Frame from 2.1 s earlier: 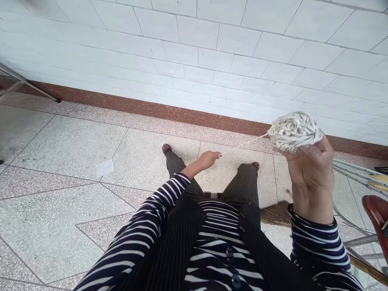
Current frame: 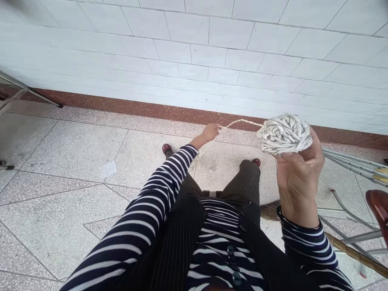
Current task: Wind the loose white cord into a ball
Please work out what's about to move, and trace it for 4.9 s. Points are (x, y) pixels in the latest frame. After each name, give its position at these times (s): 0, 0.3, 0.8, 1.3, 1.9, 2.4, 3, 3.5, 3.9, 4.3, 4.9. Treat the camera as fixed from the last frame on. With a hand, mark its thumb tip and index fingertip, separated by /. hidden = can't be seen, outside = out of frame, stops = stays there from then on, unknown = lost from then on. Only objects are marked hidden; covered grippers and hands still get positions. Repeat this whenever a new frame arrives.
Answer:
ball of white cord: (285, 134) (285, 134) (266, 133) (278, 134) (270, 135) (265, 132) (284, 132) (263, 131) (279, 132) (283, 126) (285, 125)
left hand: (218, 129)/(221, 131) (222, 166)/(229, 168) (200, 135)/(201, 139) (220, 162)/(222, 164) (220, 135)/(223, 136) (196, 163)/(198, 166) (226, 145)/(229, 146) (197, 154)/(198, 157) (224, 142)/(227, 142) (206, 157)/(206, 160) (216, 154)/(219, 152)
right hand: (280, 149)/(305, 122) (280, 149)/(303, 125) (264, 147)/(281, 122) (275, 147)/(298, 123) (264, 150)/(285, 121) (264, 146)/(278, 120) (272, 149)/(301, 114) (257, 149)/(275, 118) (271, 148)/(295, 117) (282, 142)/(291, 121) (279, 145)/(291, 120)

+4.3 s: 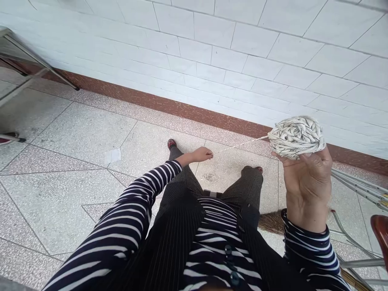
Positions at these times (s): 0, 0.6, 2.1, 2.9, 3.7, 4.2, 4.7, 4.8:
ball of white cord: (296, 137) (299, 136) (257, 145) (270, 141) (346, 129) (387, 137) (350, 142) (342, 143)
left hand: (211, 157)/(211, 160) (221, 155)/(224, 154) (241, 143)/(238, 152) (225, 156)/(229, 159) (214, 165)/(214, 168) (220, 125)/(221, 129) (212, 161)/(208, 165) (211, 153)/(208, 158)
right hand: (298, 151)/(310, 132) (296, 152)/(312, 129) (261, 151)/(263, 142) (275, 148)/(278, 134) (352, 145)/(372, 111) unknown

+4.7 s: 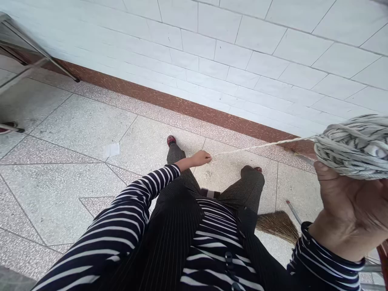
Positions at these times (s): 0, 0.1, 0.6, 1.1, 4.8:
ball of white cord: (355, 147) (347, 148) (340, 154) (328, 148) hidden
left hand: (211, 160)/(206, 164) (210, 152)/(207, 157) (234, 172)/(229, 177) (220, 143)/(222, 149) (225, 179)/(226, 180)
right hand: (378, 168)/(371, 147) (360, 169)/(381, 144) (345, 172)/(353, 152) (328, 167)/(356, 140) unknown

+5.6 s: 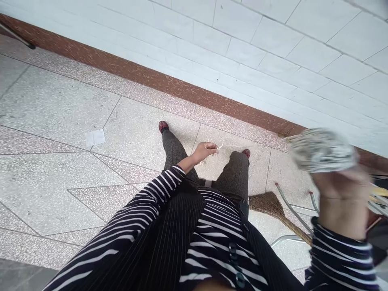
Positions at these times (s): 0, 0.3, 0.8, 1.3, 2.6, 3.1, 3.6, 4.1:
ball of white cord: (321, 151) (242, 163) (221, 170) (227, 171) (297, 153) (300, 148) (266, 130) (269, 149)
left hand: (219, 152)/(217, 150) (217, 151)/(215, 151) (214, 154)/(212, 155) (210, 155)/(214, 154) outside/(224, 20) (206, 62)/(203, 60) (230, 141)/(234, 131) (231, 138)/(230, 141)

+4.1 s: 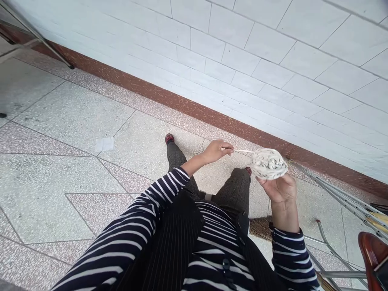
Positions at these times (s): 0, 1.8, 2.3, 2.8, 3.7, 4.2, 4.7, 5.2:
ball of white cord: (269, 164) (281, 197) (299, 212) (266, 193) (247, 185) (254, 169) (244, 157) (221, 180)
left hand: (234, 152)/(232, 155) (205, 150)/(205, 154) (197, 97)/(200, 102) (211, 151)/(214, 149) (228, 170)/(227, 175) (216, 167)/(217, 172) (217, 179)/(219, 183) (218, 171)/(218, 174)

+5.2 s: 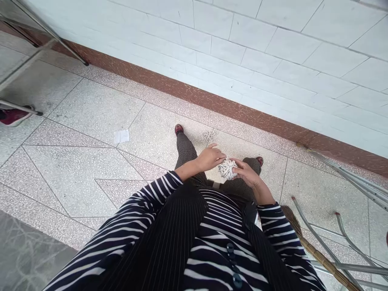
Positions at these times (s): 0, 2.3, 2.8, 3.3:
ball of white cord: (228, 169) (347, 212) (308, 192) (304, 189)
left hand: (225, 160)/(225, 162) (216, 67)/(220, 72) (217, 144)/(219, 147) (230, 85)/(233, 91)

